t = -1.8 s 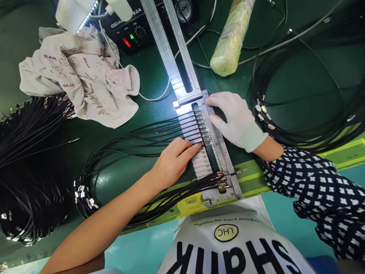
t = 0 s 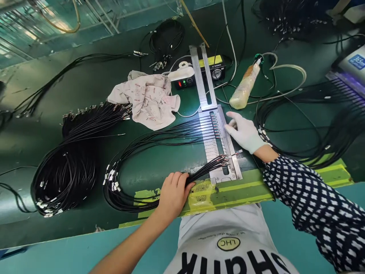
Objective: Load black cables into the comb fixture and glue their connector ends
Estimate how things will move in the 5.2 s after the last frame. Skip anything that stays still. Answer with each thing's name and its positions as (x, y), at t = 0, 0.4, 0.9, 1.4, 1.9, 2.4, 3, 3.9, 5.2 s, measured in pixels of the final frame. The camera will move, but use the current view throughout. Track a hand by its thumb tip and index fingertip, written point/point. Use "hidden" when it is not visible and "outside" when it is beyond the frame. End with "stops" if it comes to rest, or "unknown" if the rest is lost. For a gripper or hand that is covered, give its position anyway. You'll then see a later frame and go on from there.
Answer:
looped bundle of black cables with white labels: (148, 140) (145, 130) (147, 130) (150, 128) (161, 123) (163, 122) (157, 127) (167, 122) (167, 125)
left hand: (192, 183)/(188, 176) (172, 173)/(176, 169) (169, 168)/(168, 167) (195, 152)/(197, 150) (203, 143)/(209, 140) (204, 143)/(209, 141) (202, 157)/(202, 157) (211, 144)/(216, 142) (208, 149)/(212, 147)
right hand: (225, 126)/(226, 115) (228, 127)/(227, 117) (228, 127)/(227, 118) (228, 132)/(226, 122) stops

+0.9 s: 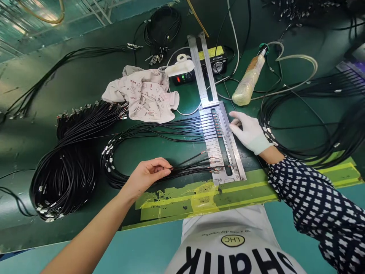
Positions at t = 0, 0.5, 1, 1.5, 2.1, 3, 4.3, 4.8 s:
looped bundle of black cables with white labels: (145, 131) (149, 129) (160, 122) (162, 122) (156, 128) (166, 122) stops
left hand: (171, 170)/(170, 169) (197, 153)/(199, 150) (205, 143)/(211, 139) (206, 143)/(211, 140) (204, 157)/(204, 157) (213, 144)/(220, 141) (211, 150)/(215, 147) (207, 152)/(216, 147)

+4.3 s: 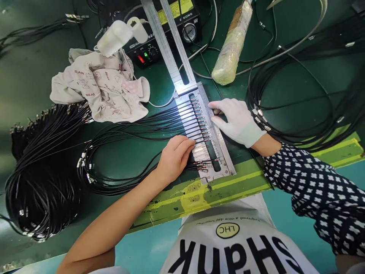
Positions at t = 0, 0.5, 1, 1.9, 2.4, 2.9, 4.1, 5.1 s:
looped bundle of black cables with white labels: (125, 129) (126, 128) (120, 137) (125, 132) (126, 131) (118, 139) (123, 136) (132, 129)
left hand: (192, 148)/(197, 144) (188, 151)/(198, 144) (187, 167)/(190, 165) (188, 155)/(198, 149) (187, 154)/(197, 148) (182, 172)/(184, 169) (193, 164)/(197, 159) (194, 157)/(204, 150)
right hand: (214, 117)/(210, 109) (214, 117)/(210, 108) (214, 118)/(210, 109) (215, 116)/(210, 109) (214, 115)/(209, 109) (218, 128)/(213, 117) (219, 125)/(213, 117) (217, 123)/(212, 116)

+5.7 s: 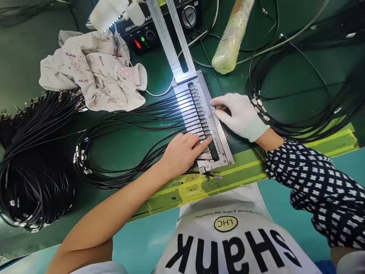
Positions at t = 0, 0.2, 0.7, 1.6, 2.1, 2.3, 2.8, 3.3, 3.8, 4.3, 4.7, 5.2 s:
looped bundle of black cables with white labels: (123, 122) (122, 124) (123, 122) (131, 118) (133, 117) (128, 120) (126, 121) (131, 120) (132, 119) (133, 120) (125, 125) (127, 124)
left hand: (198, 148)/(210, 140) (198, 148)/(206, 139) (191, 160)/(194, 159) (192, 148)/(202, 142) (189, 154)/(201, 144) (190, 159)/(200, 148) (189, 159)/(198, 154) (190, 155)/(202, 148) (192, 158)/(204, 149) (191, 158)/(203, 149) (193, 166)/(200, 158) (186, 165)/(194, 158)

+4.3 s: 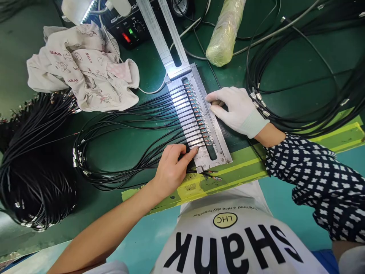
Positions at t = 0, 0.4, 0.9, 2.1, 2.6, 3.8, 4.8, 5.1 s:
left hand: (187, 157)/(199, 148) (190, 166)/(196, 157) (182, 164)/(190, 158) (187, 170)/(195, 159) (187, 168)/(191, 164) (202, 159)/(212, 150) (203, 161)/(215, 153) (203, 156)/(209, 144)

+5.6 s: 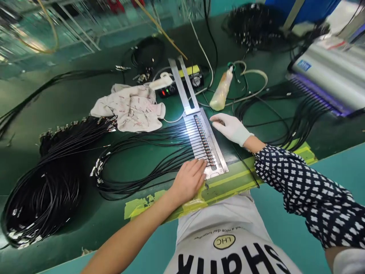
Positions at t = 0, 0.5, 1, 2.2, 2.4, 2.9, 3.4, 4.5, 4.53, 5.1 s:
glue dispensing syringe: (230, 71) (224, 63) (223, 50) (281, 52) outside (215, 110) (212, 109) (204, 105) stops
tape-wrapped syringe holder bottle: (221, 91) (221, 93) (209, 140) (216, 83) stops
left hand: (205, 175)/(208, 163) (205, 180)/(202, 174) (203, 169)/(195, 145) (198, 100)/(195, 100) (185, 111)/(183, 111) (181, 118)/(180, 117) (184, 120)/(183, 120) (185, 117)/(181, 119) stops
right hand: (214, 120)/(210, 117) (214, 71)/(221, 71) (214, 120)/(208, 100) (265, 65)/(266, 73) (263, 16)/(268, 13) (214, 111)/(212, 113) (209, 112)/(208, 114) (201, 120)/(198, 111) stops

